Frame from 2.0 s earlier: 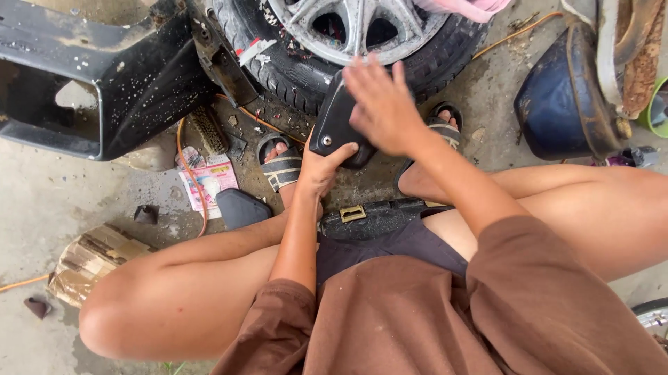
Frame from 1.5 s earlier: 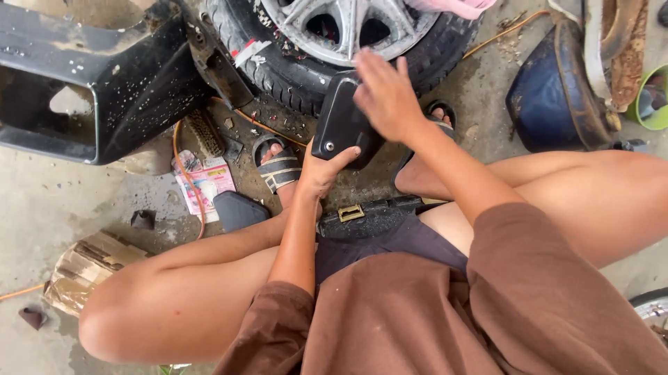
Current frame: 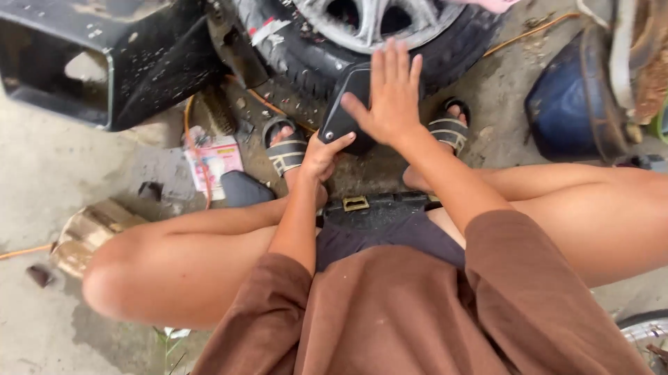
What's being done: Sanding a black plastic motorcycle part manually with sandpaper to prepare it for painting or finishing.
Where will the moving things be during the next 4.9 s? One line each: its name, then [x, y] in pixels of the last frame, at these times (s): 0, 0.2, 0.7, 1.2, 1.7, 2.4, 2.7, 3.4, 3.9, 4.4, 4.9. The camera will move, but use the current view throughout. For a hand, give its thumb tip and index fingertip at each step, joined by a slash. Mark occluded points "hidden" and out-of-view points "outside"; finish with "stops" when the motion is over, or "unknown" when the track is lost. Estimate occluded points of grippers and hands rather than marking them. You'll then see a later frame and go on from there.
black plastic motorcycle side cover: [357, 107] [358, 109] [357, 111] [369, 106] [373, 106] [375, 96] [368, 97] [364, 99] [369, 103] stops
red sandpaper piece: hidden [367, 88] [384, 90] [401, 92] [403, 95] [403, 105] [392, 88] [395, 79] [385, 81] [383, 69] [387, 76]
left hand: [353, 136]/[346, 124] [353, 135]/[348, 123] [354, 138]/[349, 133] [366, 116]/[356, 132] [365, 111]/[355, 123] [359, 111]/[351, 121] [357, 116]/[351, 128] [360, 119]/[352, 123] [355, 133]/[348, 132] [358, 131]/[351, 130] [358, 126]/[351, 130]
right hand: [343, 99]/[377, 45] [341, 86]/[367, 42] [354, 82]/[376, 45] [377, 89]/[424, 59] [376, 89]/[430, 61] [346, 139]/[395, 96] [349, 123]/[383, 81] [353, 105]/[393, 66] [332, 110]/[365, 63] [331, 111]/[359, 54] [345, 126]/[359, 74]

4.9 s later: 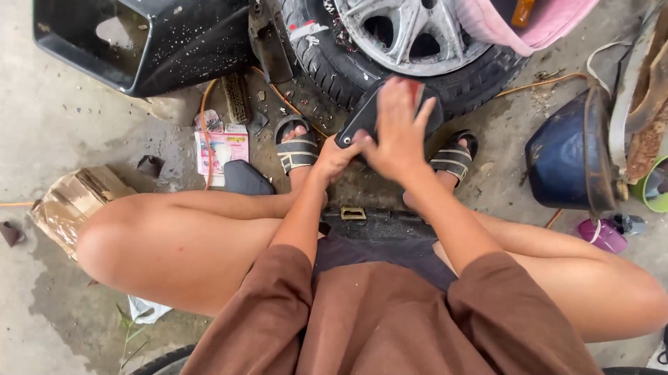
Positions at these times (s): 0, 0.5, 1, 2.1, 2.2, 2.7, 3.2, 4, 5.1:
black plastic motorcycle side cover: [384, 117] [381, 116] [383, 118] [379, 116] [387, 118] [384, 119] [387, 119] [389, 113] [400, 113]
red sandpaper piece: [407, 94] [428, 95] [418, 88] [413, 93] [443, 93] [431, 95] [430, 106] [437, 96] [385, 94]
left hand: [369, 137]/[360, 140] [370, 137]/[360, 138] [371, 140]/[367, 135] [357, 123]/[359, 136] [359, 122]/[362, 133] [359, 123]/[360, 135] [362, 122]/[358, 141] [364, 120]/[364, 130] [361, 124]/[360, 139]
right hand: [358, 133]/[381, 86] [366, 127]/[403, 84] [365, 120]/[405, 76] [372, 133]/[397, 81] [397, 106]/[440, 77] [384, 109]/[433, 81] [378, 117]/[432, 98] [400, 103]/[448, 87] [351, 123]/[380, 87]

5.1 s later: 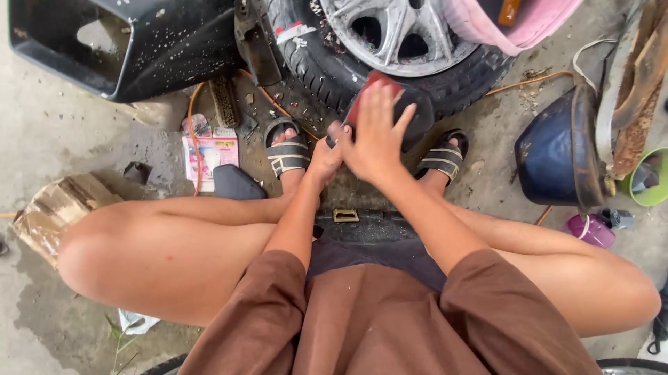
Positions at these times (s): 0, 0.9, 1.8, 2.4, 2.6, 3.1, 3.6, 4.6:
black plastic motorcycle side cover: [388, 115] [380, 119] [372, 98] [367, 65] [371, 61] stops
red sandpaper piece: [372, 96] [425, 115] [406, 99] [488, 11] outside [492, 9] outside outside
left hand: [349, 127]/[350, 141] [354, 122]/[352, 142] [352, 98]/[348, 94] [342, 77]/[345, 81] [348, 77]/[348, 81] [351, 75]/[353, 81] [348, 77]/[353, 82] [336, 72]/[352, 77]
right hand: [339, 126]/[367, 89] [382, 117]/[433, 107] [423, 99]/[408, 69] [503, 24]/outside outside [484, 4]/outside [507, 4]/outside outside

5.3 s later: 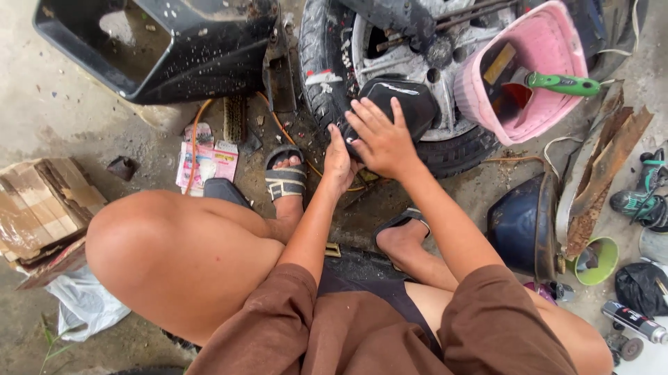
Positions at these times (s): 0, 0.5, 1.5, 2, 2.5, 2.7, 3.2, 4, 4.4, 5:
black plastic motorcycle side cover: [397, 110] [392, 129] [408, 123] [403, 120] [402, 110] [401, 115] [407, 134] [401, 148] [413, 147] [445, 148]
left hand: [328, 123]/[356, 130] [341, 119]/[354, 127] [340, 118]/[374, 115] [365, 118]/[382, 121] [363, 118]/[377, 131] [355, 110]/[375, 122] [360, 125]/[365, 148] [374, 135]/[375, 166] [392, 157]/[391, 187] [412, 182]/[409, 198]
right hand: [351, 140]/[344, 112] [361, 138]/[368, 102] [505, 98]/[487, 102] [498, 60]/[513, 92] [385, 142]/[392, 105] [416, 149]/[405, 121] [414, 127]/[433, 82] [407, 148]/[419, 97] [443, 118]/[430, 100] [474, 119]/[434, 139]

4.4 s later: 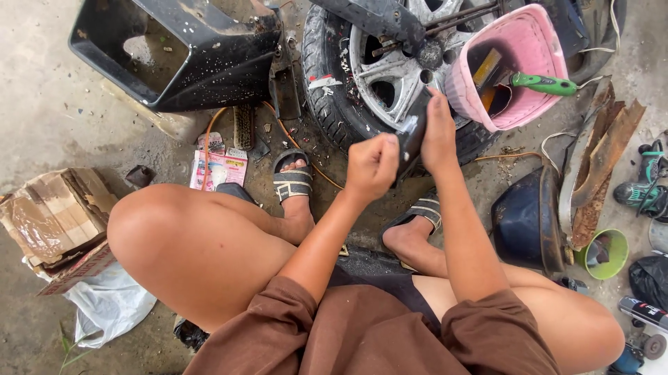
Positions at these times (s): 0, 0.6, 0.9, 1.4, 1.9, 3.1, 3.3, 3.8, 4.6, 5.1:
black plastic motorcycle side cover: [411, 130] [443, 137] [394, 115] [412, 107] [394, 107] [397, 99] [396, 96] [426, 113] [403, 106] [388, 99]
left hand: [392, 136]/[392, 166] [411, 156]/[410, 174] [318, 103]/[340, 115] [359, 124]/[375, 138] [316, 110]/[341, 111] [316, 118]/[340, 112] [312, 115]/[338, 110] [350, 126]/[369, 151] [309, 105]/[338, 113] [305, 109]/[331, 111]
right hand: [438, 102]/[425, 89] [468, 109]/[432, 129] [469, 98]/[444, 104] [386, 155]/[403, 94] [437, 123]/[458, 84] [412, 139]/[416, 95] [435, 129]/[444, 83] [506, 102]/[492, 77] [474, 108]/[469, 79] [500, 69]/[477, 79]

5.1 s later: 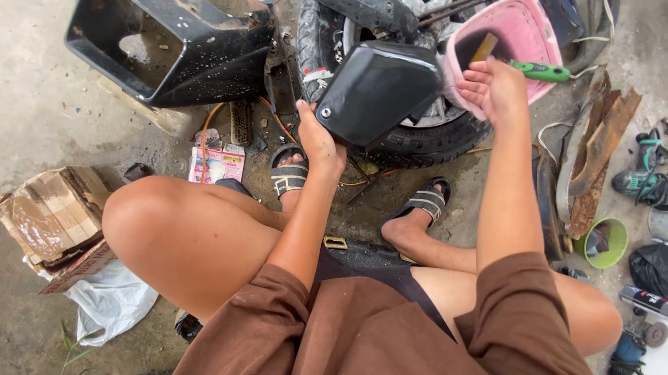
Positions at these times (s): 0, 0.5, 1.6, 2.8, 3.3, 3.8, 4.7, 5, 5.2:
black plastic motorcycle side cover: [380, 92] [383, 94] [380, 103] [400, 91] [400, 95] [391, 101] [409, 81] [522, 40] [401, 64]
left hand: [298, 104]/[324, 105] [304, 96]/[333, 110] [314, 102]/[341, 107] [316, 94]/[340, 116] [319, 95]/[345, 114] [328, 103]/[353, 109] [356, 88]/[353, 77] [435, 75]/[393, 6] [369, 94]/[344, 54]
right hand: [491, 59]/[468, 70] [477, 54]/[465, 64] [376, 92]/[405, 40] [489, 60]/[482, 56] [459, 78]/[457, 83] [373, 109]/[388, 55] [484, 33]/[462, 47] outside [493, 63]/[478, 64]

